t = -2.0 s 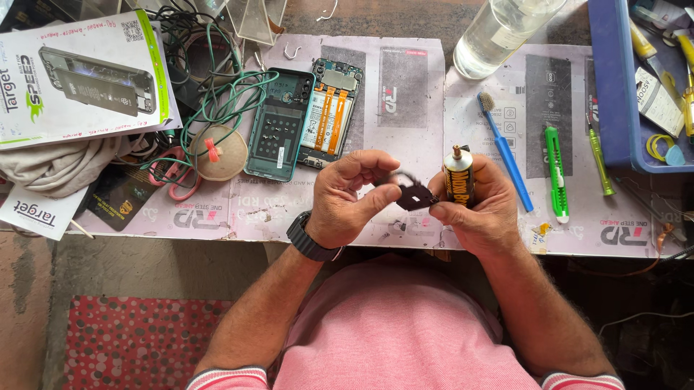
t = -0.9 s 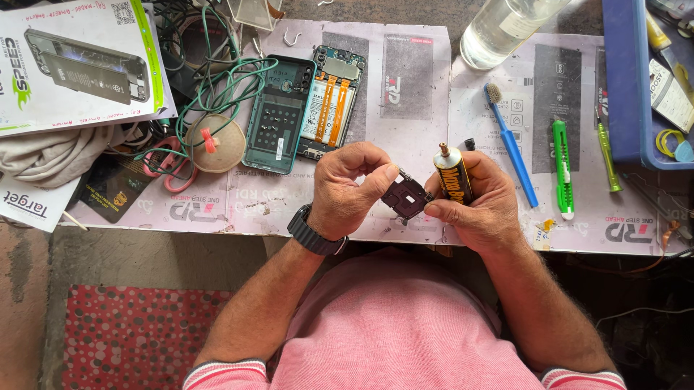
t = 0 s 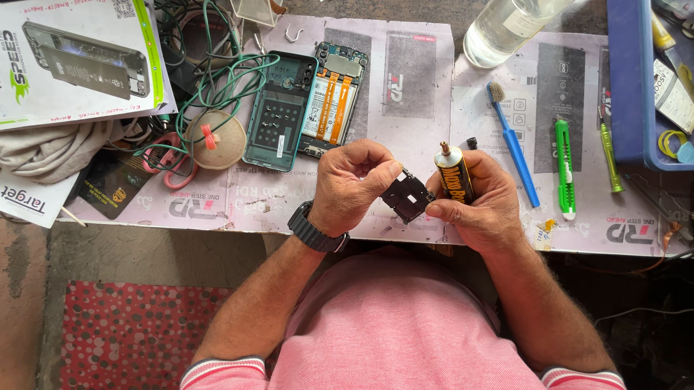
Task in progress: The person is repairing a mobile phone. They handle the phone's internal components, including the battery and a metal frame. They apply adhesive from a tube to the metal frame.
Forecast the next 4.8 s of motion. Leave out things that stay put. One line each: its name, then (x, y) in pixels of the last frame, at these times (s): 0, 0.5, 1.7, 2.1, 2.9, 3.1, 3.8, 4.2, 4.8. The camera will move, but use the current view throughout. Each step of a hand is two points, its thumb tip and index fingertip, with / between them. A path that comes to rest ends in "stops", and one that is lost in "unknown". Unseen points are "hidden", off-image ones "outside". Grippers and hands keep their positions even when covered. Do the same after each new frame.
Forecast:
left hand: (396, 167)/(395, 168) (395, 167)/(394, 166) (393, 171)/(396, 170) (395, 171)/(395, 171) (400, 194)/(402, 170) (401, 193)/(403, 168) (397, 175)/(400, 158) (396, 169)/(401, 163) (395, 168)/(401, 162)
right hand: (433, 208)/(441, 163) (435, 207)/(444, 160) (438, 201)/(447, 161) (436, 203)/(446, 163) (445, 201)/(453, 167) stops

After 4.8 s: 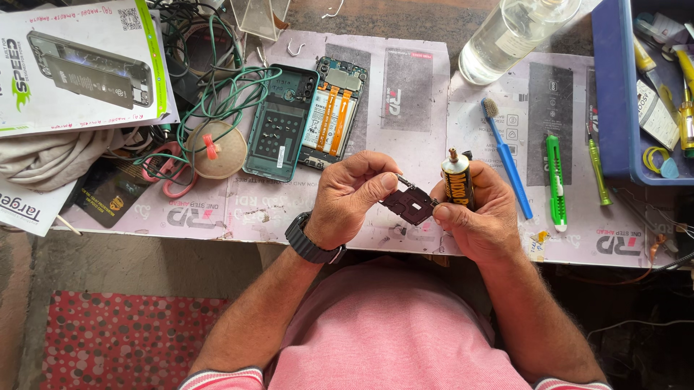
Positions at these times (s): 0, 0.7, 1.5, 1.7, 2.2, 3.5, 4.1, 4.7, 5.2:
black phone inner frame: (409, 203) (409, 205) (409, 208) (409, 208) (413, 193) (428, 186) stops
yellow and black adhesive tube: (458, 182) (457, 184) (457, 185) (456, 186) (472, 181) (495, 187) (495, 172) (490, 171) (488, 171)
left hand: (391, 180)/(397, 175) (393, 183)/(397, 177) (393, 183)/(395, 181) (394, 184)/(395, 182) (404, 190)/(399, 178) (410, 204)/(405, 181) stops
right hand: (441, 210)/(449, 177) (441, 213)/(449, 176) (440, 213)/(449, 176) (441, 213)/(448, 176) (442, 206)/(466, 172) (453, 207)/(482, 177) (470, 204)/(492, 163) (465, 199)/(483, 164) (465, 199)/(482, 160)

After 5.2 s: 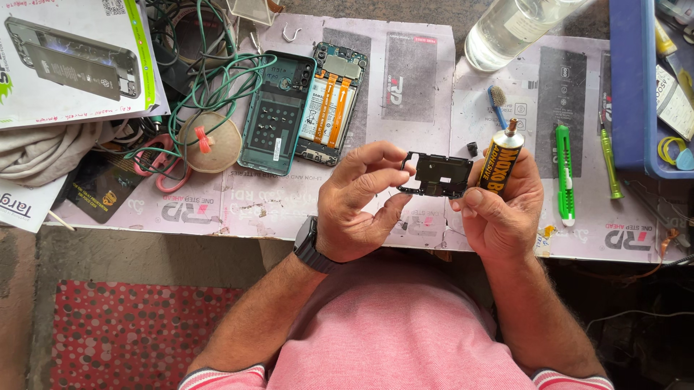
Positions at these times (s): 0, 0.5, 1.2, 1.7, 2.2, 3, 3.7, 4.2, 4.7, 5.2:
black phone inner frame: (437, 174) (437, 174) (435, 179) (435, 185) (434, 187) (434, 183) (432, 184) (434, 184) (410, 161) (402, 150)
yellow and black adhesive tube: (500, 163) (493, 163) (492, 162) (497, 162) (497, 165) (489, 169) (485, 169) (485, 168) (495, 169) (495, 190)
left hand: (412, 197)/(407, 176) (410, 195)/(404, 171) (404, 190)/(401, 165) (404, 191)/(402, 166) (402, 190)/(401, 167) (401, 185)/(397, 164) (396, 186)/(390, 167) (399, 186)/(391, 170) (376, 171)/(377, 162) (361, 160)/(362, 145)
right hand: (475, 192)/(494, 151) (470, 191)/(488, 158) (468, 190)/(489, 155) (465, 187)/(491, 158) (463, 191)/(489, 163) (459, 198)/(489, 160) (451, 197)/(481, 161) (450, 198)/(480, 161) (512, 177)/(498, 158) (481, 215)/(504, 178)

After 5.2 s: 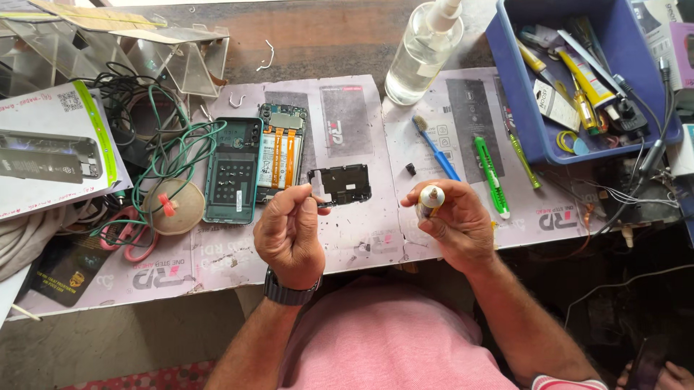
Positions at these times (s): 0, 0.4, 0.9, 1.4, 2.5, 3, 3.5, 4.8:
black phone inner frame: (340, 184) (339, 179) (351, 185) (366, 173) (363, 154) (364, 129) (376, 132) (376, 133)
yellow and black adhesive tube: (429, 203) (420, 212) (402, 222) stops
left hand: (308, 200)/(305, 187) (306, 196)/(307, 185) (320, 197)/(321, 187) (343, 171)/(348, 163) (337, 143)/(337, 149) (348, 139)/(344, 122) (349, 150)/(343, 120) (347, 149)/(342, 126)
right hand: (423, 227)/(432, 191) (411, 223)/(414, 198) (384, 212)/(385, 177) (391, 171)/(383, 155) (383, 157)/(380, 139) (383, 150)/(383, 134) (374, 160)/(378, 140) (376, 163)/(389, 135)

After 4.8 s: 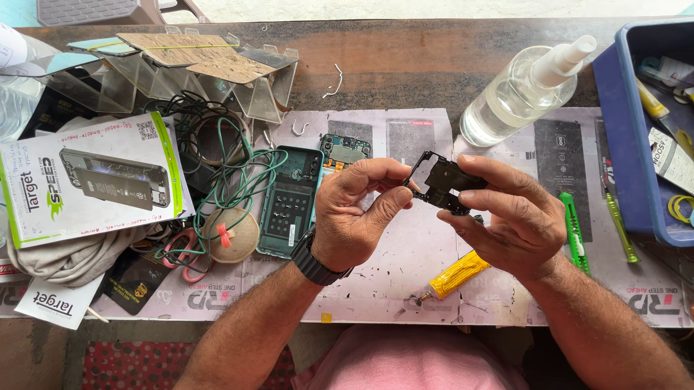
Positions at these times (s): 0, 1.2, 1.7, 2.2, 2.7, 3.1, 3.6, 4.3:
black phone inner frame: (446, 184) (444, 181) (445, 182) (442, 181) (438, 200) stops
left hand: (409, 196)/(406, 171) (405, 194)/(404, 172) (406, 194)/(405, 172) (412, 199)/(410, 172) (417, 196)/(414, 188) (413, 194)/(412, 193) stops
right hand: (440, 215)/(461, 192) (438, 212)/(463, 191) (439, 213)/(463, 190) (442, 217)/(458, 190) (459, 206)/(452, 184) stops

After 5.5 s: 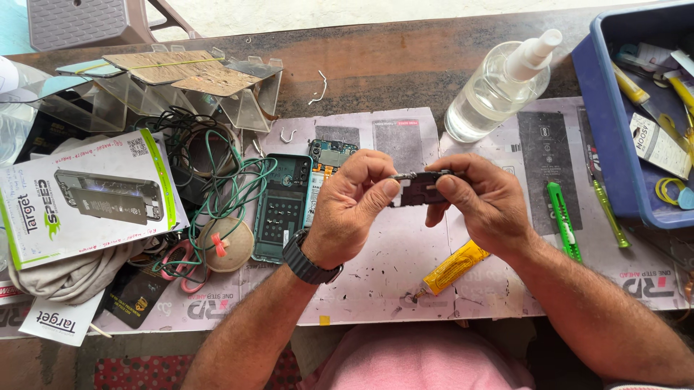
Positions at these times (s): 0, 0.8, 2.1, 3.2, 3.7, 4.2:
black phone inner frame: (421, 188) (410, 193) (401, 208) (404, 209) stops
yellow and black adhesive tube: (454, 268) (454, 275) (472, 174) (467, 170) stops
left hand: (395, 189)/(394, 184) (388, 178)/(396, 177) (390, 173)/(392, 181) stops
right hand: (445, 188)/(431, 175) (473, 283)/(453, 255) (485, 188)/(486, 156) (480, 173)/(483, 152) (477, 175)/(483, 152) (478, 179)/(482, 155)

